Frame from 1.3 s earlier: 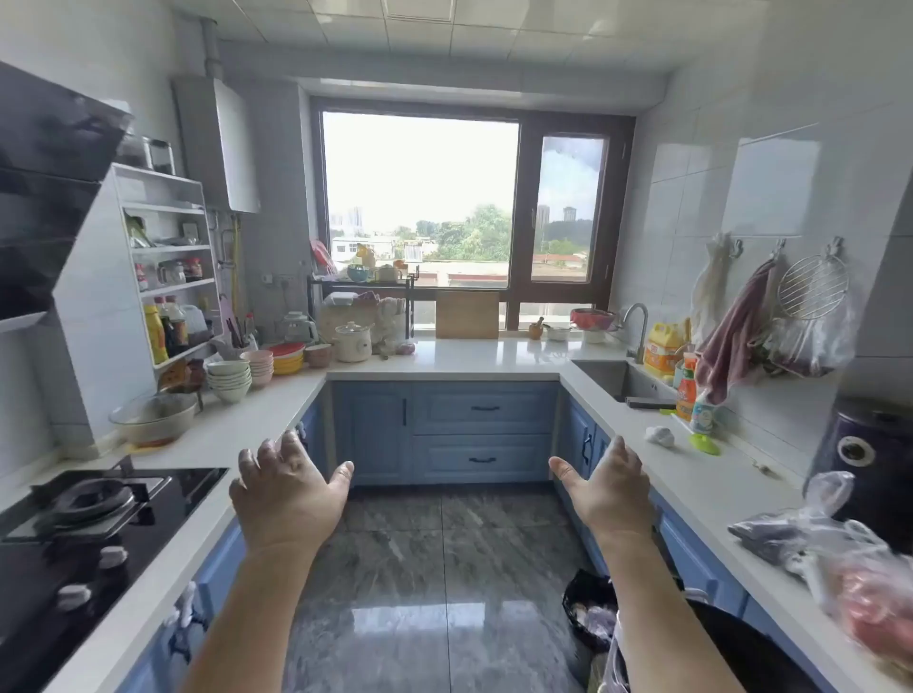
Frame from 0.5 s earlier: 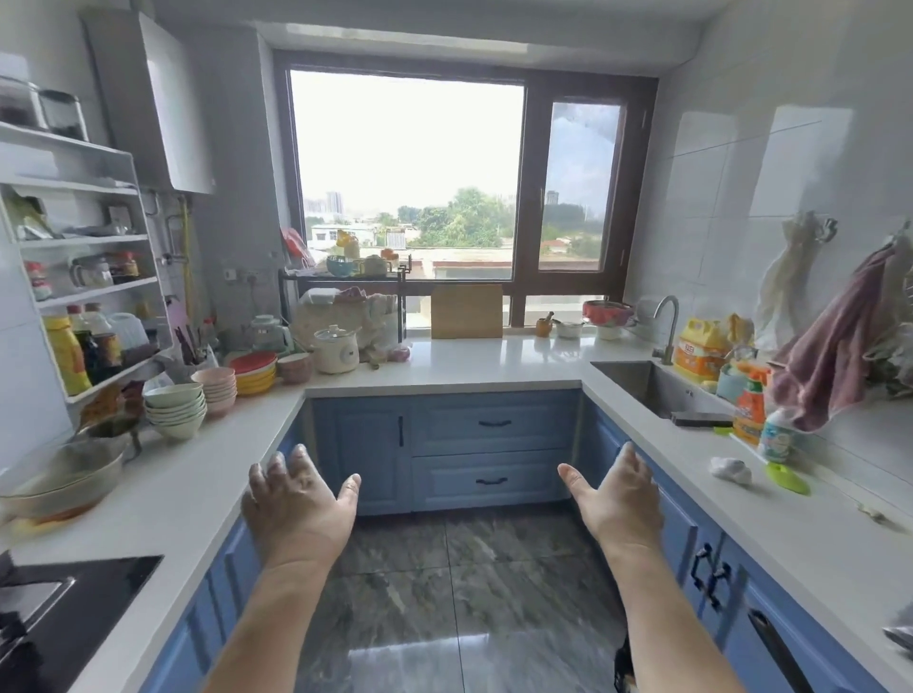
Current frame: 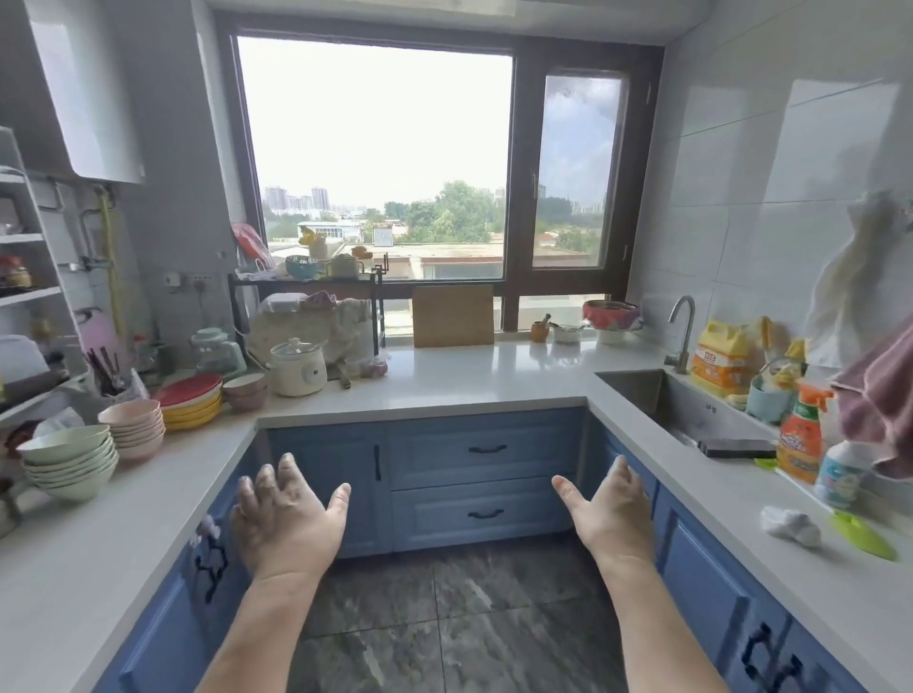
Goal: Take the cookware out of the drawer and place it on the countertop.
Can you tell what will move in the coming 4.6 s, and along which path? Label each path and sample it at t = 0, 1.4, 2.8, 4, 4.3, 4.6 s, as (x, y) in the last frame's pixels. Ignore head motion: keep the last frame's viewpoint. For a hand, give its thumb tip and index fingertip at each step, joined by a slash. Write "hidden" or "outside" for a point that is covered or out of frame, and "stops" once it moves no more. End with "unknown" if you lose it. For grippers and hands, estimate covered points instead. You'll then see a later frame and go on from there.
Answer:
blue drawer with wire rack: (486, 450) (486, 450) (489, 456) (500, 468) stops
left hand: (342, 479)/(278, 452) (414, 356)/(389, 346) (424, 398)/(402, 390) (438, 427)/(418, 417) (446, 424)/(427, 413) (458, 419)/(440, 408)
right hand: (556, 476)/(626, 456) (503, 363)/(532, 359) (477, 455)/(486, 447) (518, 470)/(554, 464) (519, 467)/(555, 463) (536, 441)/(569, 432)

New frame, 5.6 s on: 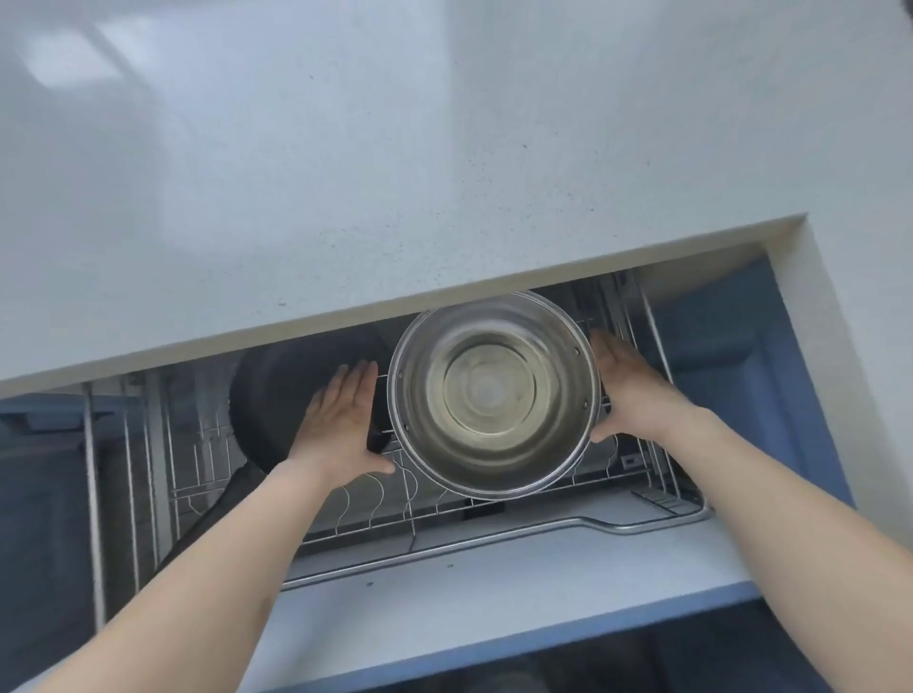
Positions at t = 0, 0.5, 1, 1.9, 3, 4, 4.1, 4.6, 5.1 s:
stainless steel two-handled pot: (492, 394) (490, 398) (466, 435) (576, 399) outside outside stops
left hand: (399, 464)/(369, 357) (413, 460)/(387, 346) (355, 516)/(347, 351) (309, 529)/(308, 140) (579, 11)/outside (244, 591)/(235, 464) (243, 590)/(228, 469) (261, 561)/(192, 467) (288, 532)/(217, 440)
right hand: (589, 441)/(586, 331) (585, 449)/(587, 329) (591, 506)/(581, 334) (873, 597)/outside outside (539, 514)/(530, 434) (546, 513)/(538, 435) (439, 560)/(468, 430) (406, 471)/(397, 363)

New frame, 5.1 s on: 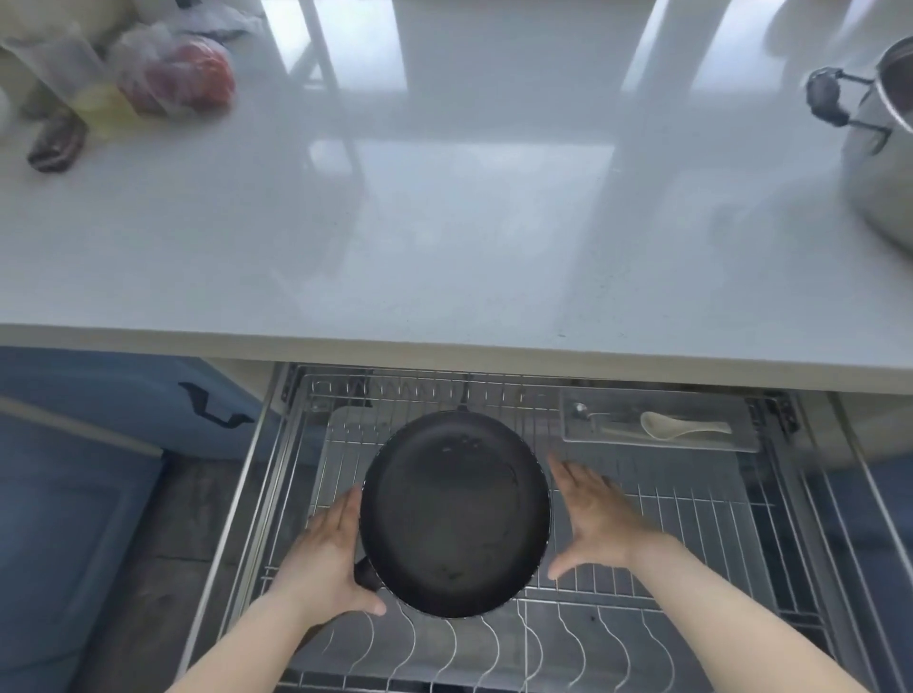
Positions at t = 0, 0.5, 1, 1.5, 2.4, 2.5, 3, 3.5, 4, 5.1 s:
blue drawer with wire rack: (549, 572) (549, 572) (549, 572) (549, 572) (549, 572) (549, 572) (549, 572) (549, 572) (549, 572) (527, 507)
black frying pan: (455, 513) (460, 509) (535, 548) (727, 582) (557, 187) (555, 175) (541, 166) stops
left hand: (397, 604)/(353, 473) (407, 595)/(373, 463) (430, 633)/(429, 450) (475, 667)/(491, 352) (426, 274)/(441, 145) (427, 263)/(441, 138) (423, 245)/(421, 124) (385, 454)/(368, 281) outside (313, 645)/(171, 648)
right hand: (543, 572)/(549, 447) (534, 576)/(534, 443) (641, 678)/(638, 463) outside (676, 280)/(666, 131) (671, 264)/(654, 126) (645, 259)/(645, 138) (825, 541)/(881, 355) outside outside

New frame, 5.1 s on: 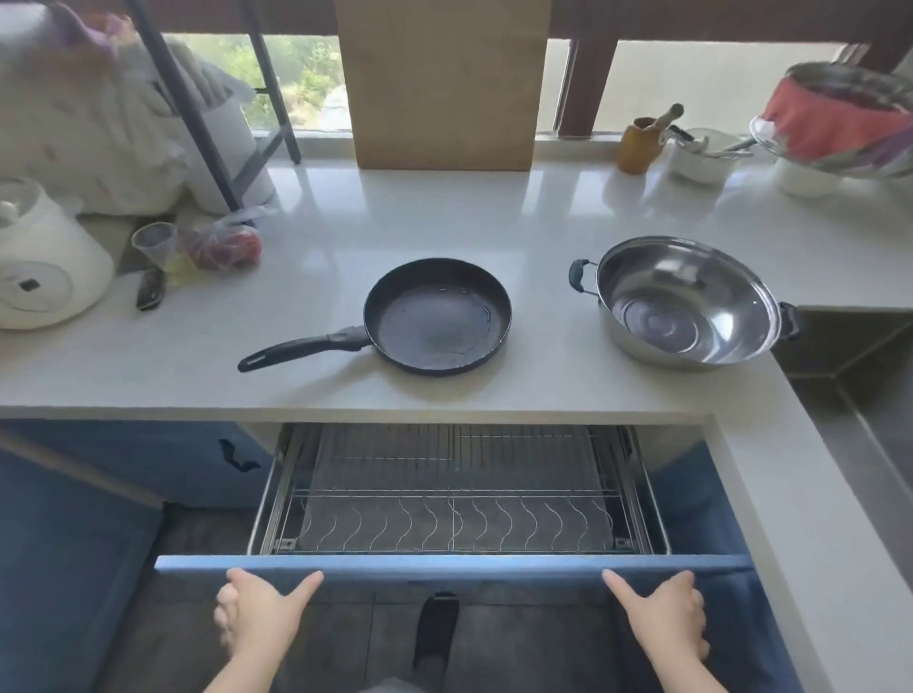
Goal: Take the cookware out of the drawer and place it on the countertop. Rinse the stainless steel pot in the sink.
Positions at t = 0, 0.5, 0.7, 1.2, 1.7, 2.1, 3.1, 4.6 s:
blue drawer with wire rack: (456, 514) (456, 485) (453, 472) (455, 467) (473, 461) (473, 461) hidden hidden
stainless steel two-handled pot: (686, 304) (686, 304) (686, 304) (686, 304) (686, 304) (686, 304) (676, 303) (833, 454)
left hand: (317, 575)/(236, 584) (327, 476)/(256, 475) (324, 457)/(279, 470) (329, 436)/(299, 435) (465, 451)/(459, 414) (629, 323)/(636, 268) (606, 311)/(618, 233) (758, 403)/(829, 379)
right hand: (604, 573)/(671, 592) (574, 480)/(641, 476) (567, 466)/(624, 450) (558, 457)/(597, 445) (607, 472)/(660, 440) (764, 409)/(843, 381) (754, 353)/(771, 283) (867, 512)/outside

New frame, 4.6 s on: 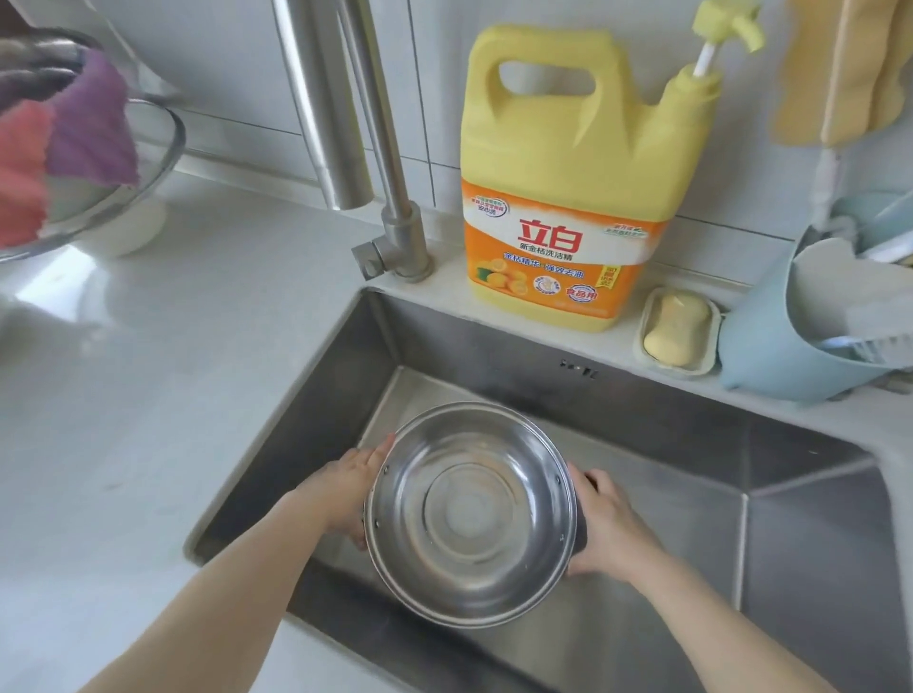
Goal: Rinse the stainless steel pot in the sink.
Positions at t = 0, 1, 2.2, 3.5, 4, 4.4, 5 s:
stainless steel two-handled pot: (471, 514) (466, 513) (465, 513) (460, 505) (465, 501) (448, 498) (481, 400)
left hand: (372, 538)/(391, 425) (371, 256)/(367, 277) (357, 553)/(366, 442) unknown
right hand: (547, 574)/(554, 460) (547, 582)/(561, 451) (547, 579)/(559, 451) (570, 596)/(579, 431) (596, 591)/(587, 413) (588, 631)/(579, 437) (648, 517)/(667, 274)

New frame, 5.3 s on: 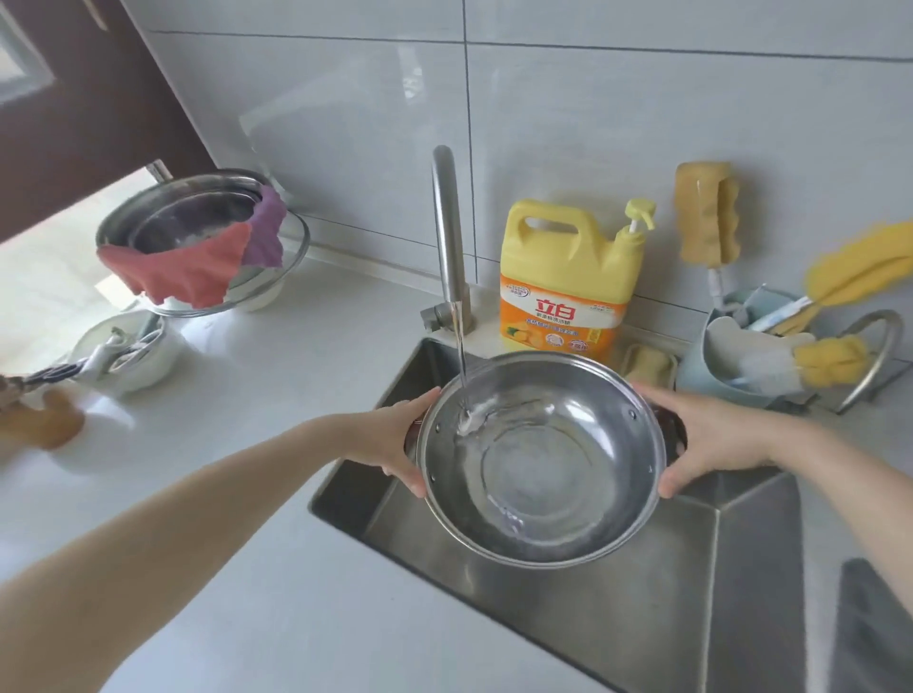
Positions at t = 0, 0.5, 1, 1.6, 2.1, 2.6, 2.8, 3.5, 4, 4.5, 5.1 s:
stainless steel two-handled pot: (541, 459) (509, 390) (540, 384) (609, 367) (537, 465) (451, 437) (460, 407) (475, 456) (493, 415) (589, 406) (634, 347)
left hand: (425, 498)/(447, 386) (411, 441)/(404, 319) (440, 421)/(397, 341) (483, 408)/(442, 313) (431, 480)/(452, 377) (353, 444)/(395, 331) (363, 427)/(375, 299) unknown
right hand: (662, 507)/(610, 376) (596, 479)/(630, 360) (653, 460)/(689, 361) (732, 450)/(793, 330) (655, 510)/(620, 387) (536, 528)/(556, 406) (546, 490)/(576, 367) (583, 537)/(565, 421) (575, 484)/(606, 368) (703, 493)/(760, 369) (781, 434)/(898, 337)

